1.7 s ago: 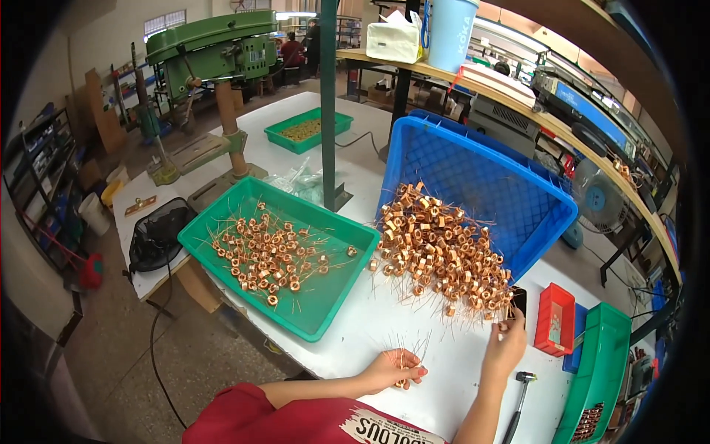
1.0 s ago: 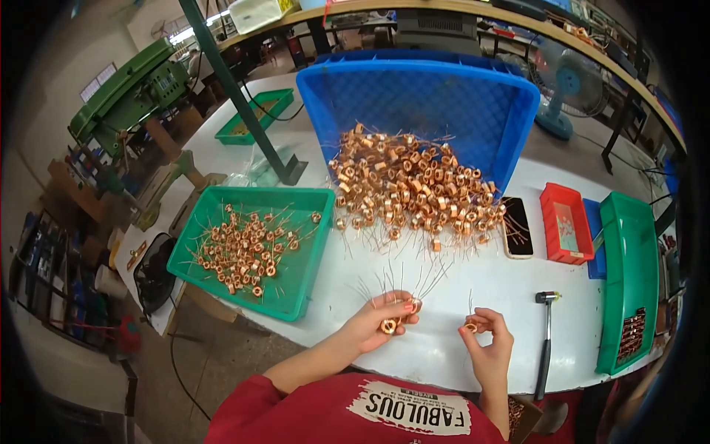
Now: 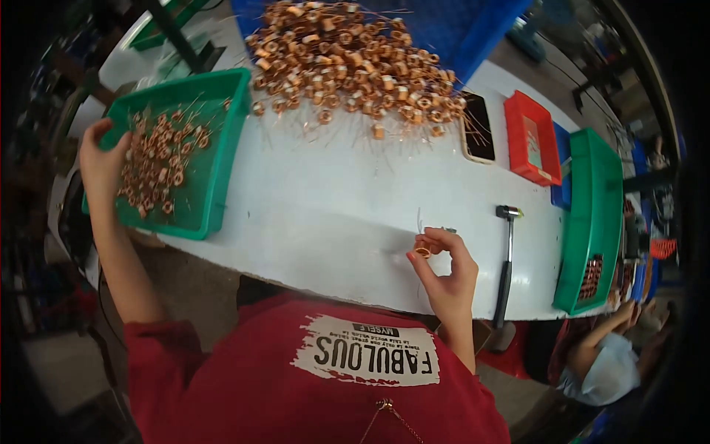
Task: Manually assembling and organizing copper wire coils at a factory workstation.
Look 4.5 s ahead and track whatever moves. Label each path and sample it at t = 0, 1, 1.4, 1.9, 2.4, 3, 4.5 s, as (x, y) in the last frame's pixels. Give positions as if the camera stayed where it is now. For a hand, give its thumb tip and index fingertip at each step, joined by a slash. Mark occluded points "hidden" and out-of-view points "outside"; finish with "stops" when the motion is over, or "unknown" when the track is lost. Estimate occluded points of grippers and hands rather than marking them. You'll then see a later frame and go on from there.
copper wire coil: (423, 252) (414, 215) (413, 235) (425, 246) (426, 243) (422, 245) hidden
left hand: (118, 134)/(109, 123) (408, 211)/(412, 196) (400, 238)/(405, 220) (421, 252)/(427, 236) (419, 250)/(429, 231) (418, 257)/(419, 239) (363, 226)/(352, 234)
right hand: (420, 253)/(434, 230) (419, 250)/(445, 191) (387, 271)/(433, 180) (425, 278)/(472, 189) (400, 287)/(441, 188) (412, 246)/(429, 196) (391, 178)/(399, 179)

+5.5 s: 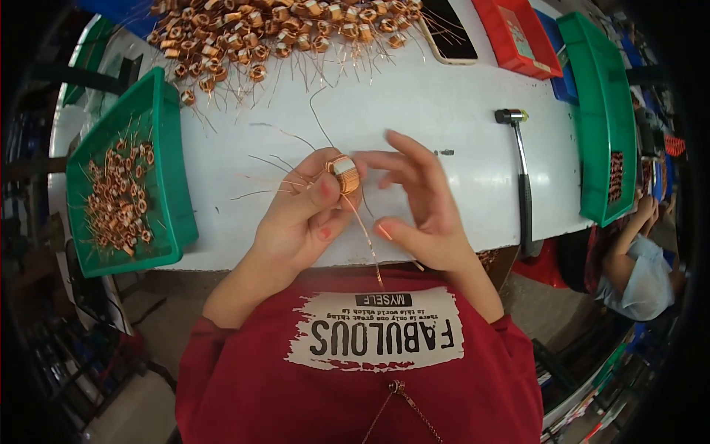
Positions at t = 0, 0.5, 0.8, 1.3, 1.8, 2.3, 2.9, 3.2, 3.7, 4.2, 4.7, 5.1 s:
copper wire coil: hidden (308, 200) (329, 206) (348, 208) (343, 207) (356, 227) (296, 225) (333, 215) hidden hidden hidden hidden
copper wire coil: (344, 174) (348, 204) (371, 214) (398, 210) (390, 204) (395, 237) (321, 226) (349, 219) (337, 203) (329, 187) (320, 171) (314, 158)
left hand: (316, 177)/(337, 157) (333, 208)/(347, 186) (356, 218)/(369, 197) (388, 217)/(396, 194) (386, 211)/(388, 192) (399, 252)/(399, 236) (325, 242)/(320, 213) (374, 240)/(376, 213) (368, 210)/(354, 209) (358, 198)/(346, 205) (321, 182)/(330, 208) (344, 159)/(345, 153)
right hand: (376, 226)/(389, 137) (346, 242)/(373, 109) (380, 233)/(424, 119) (386, 264)/(415, 133) (400, 235)/(404, 115) (386, 211)/(370, 215) (609, 210)/(589, 213) (537, 174)/(517, 185) (427, 115)/(417, 132) (312, 9)/outside (361, 51)/(363, 31) (398, 156)/(418, 132)

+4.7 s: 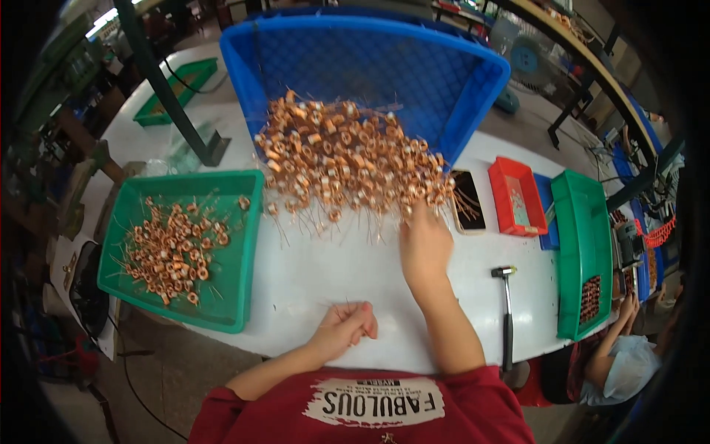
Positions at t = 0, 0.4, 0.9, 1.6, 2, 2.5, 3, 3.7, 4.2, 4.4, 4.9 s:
copper wire coil: hidden (431, 297) (429, 296) (420, 301) (408, 298) (415, 312) (432, 326) (426, 328) (423, 341) (422, 352) (369, 322)
left hand: (369, 312)/(370, 331) (390, 299)/(391, 295) (371, 281)/(370, 279) (406, 298)/(420, 291) (402, 303)/(407, 291) (410, 308)/(418, 296) (431, 327)/(436, 320) (427, 332)/(430, 316) (420, 350)/(425, 330) (419, 357)/(421, 340) (375, 331)/(372, 320)
right hand: (413, 224)/(418, 211) (428, 303)/(442, 289) (427, 305)/(440, 291) (418, 312)/(437, 294) (436, 303)/(443, 285) (405, 344)/(439, 263) (434, 343)/(461, 270) (433, 346)/(443, 271) (425, 332)/(417, 318) (432, 332)/(418, 334) (529, 310)/(509, 321)

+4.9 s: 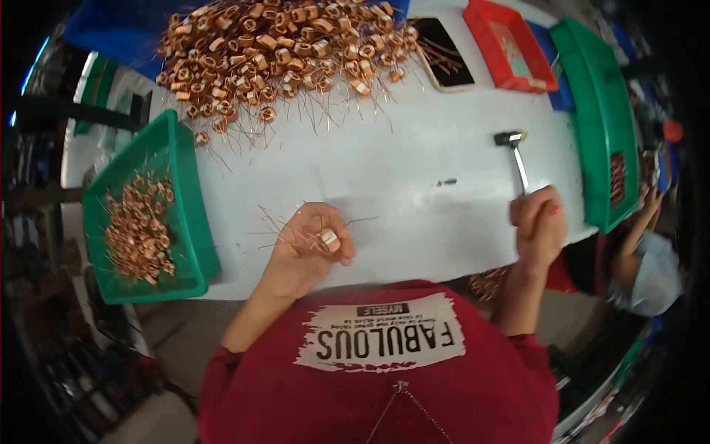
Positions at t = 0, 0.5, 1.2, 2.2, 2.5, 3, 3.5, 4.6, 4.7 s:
copper wire coil: (361, 87) (361, 87) (361, 87) (397, 139) (394, 143) (378, 214) (379, 212) (393, 234) (393, 234)
left hand: (339, 250)/(331, 235) (383, 220)/(373, 223) (365, 224)/(359, 227) (352, 226)/(350, 217) (335, 211)/(335, 231) (339, 179)/(368, 188) (369, 209)/(381, 190) (389, 233)/(401, 212) (388, 234)/(400, 212)
right hand: (555, 200)/(529, 212) (422, 155)/(417, 161) (389, 98)/(386, 80) (402, 144)/(406, 130) (401, 149)/(404, 132) (386, 223)/(395, 189) (391, 225)/(397, 177) (402, 254)/(439, 130) (402, 254)/(437, 131)

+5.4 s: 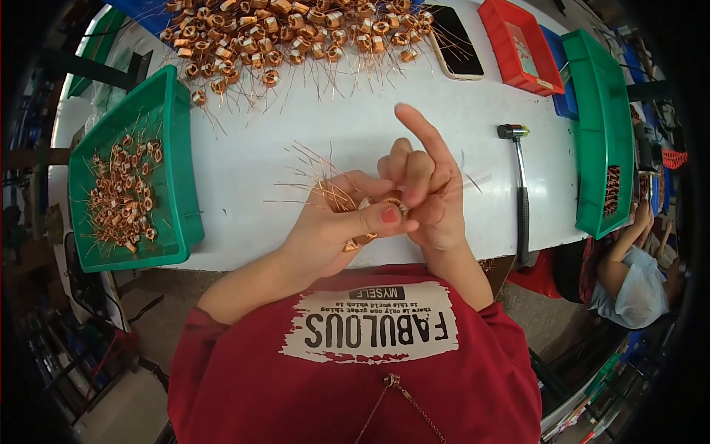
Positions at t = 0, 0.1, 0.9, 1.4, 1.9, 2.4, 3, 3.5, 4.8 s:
copper wire coil: (393, 209) (390, 206) (366, 249) (360, 287) (322, 215) (348, 208) (379, 251) hidden hidden
left hand: (395, 218)/(396, 197) (389, 216)/(388, 197) (368, 259)/(365, 244) (356, 292)/(355, 281) (309, 213)/(314, 205) (332, 209)/(343, 195) (372, 251)/(391, 234) (386, 222)/(377, 224) (317, 192)/(316, 174)
right hand: (415, 228)/(395, 117) (393, 229)/(373, 134) (558, 188)/(553, 187) (558, 189)/(540, 194) (547, 208)/(529, 213) (511, 189)/(493, 200) (471, 181)/(457, 196) (464, 182)/(451, 193) (371, 14)/(385, 1)

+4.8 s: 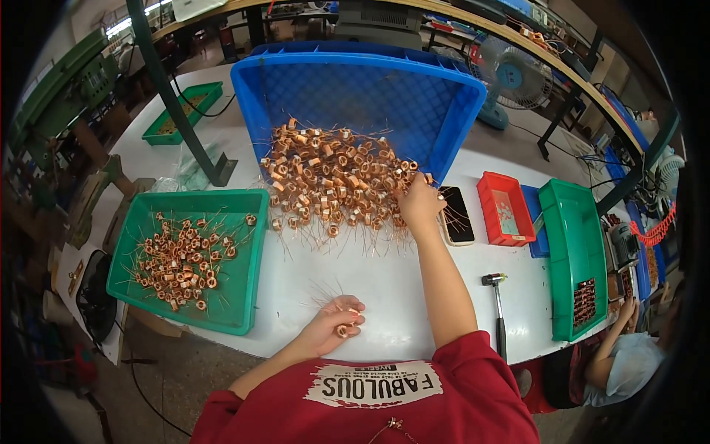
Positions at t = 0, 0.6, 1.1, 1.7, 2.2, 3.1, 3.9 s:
copper wire coil: (426, 180) (436, 236) (452, 289) (437, 316) (434, 315) (402, 314) (394, 325)
left hand: (353, 316)/(355, 303) (358, 324)/(361, 313) (350, 306)/(348, 309) (357, 308)/(347, 313) (208, 252)/(207, 255) (397, 314)/(401, 300) (386, 325)/(395, 319)
right hand: (405, 193)/(415, 184) (430, 238)/(442, 219) (453, 294)/(452, 272) (434, 321)/(437, 302) (433, 324)/(436, 306) (412, 320)/(413, 306) (397, 341)/(413, 274)

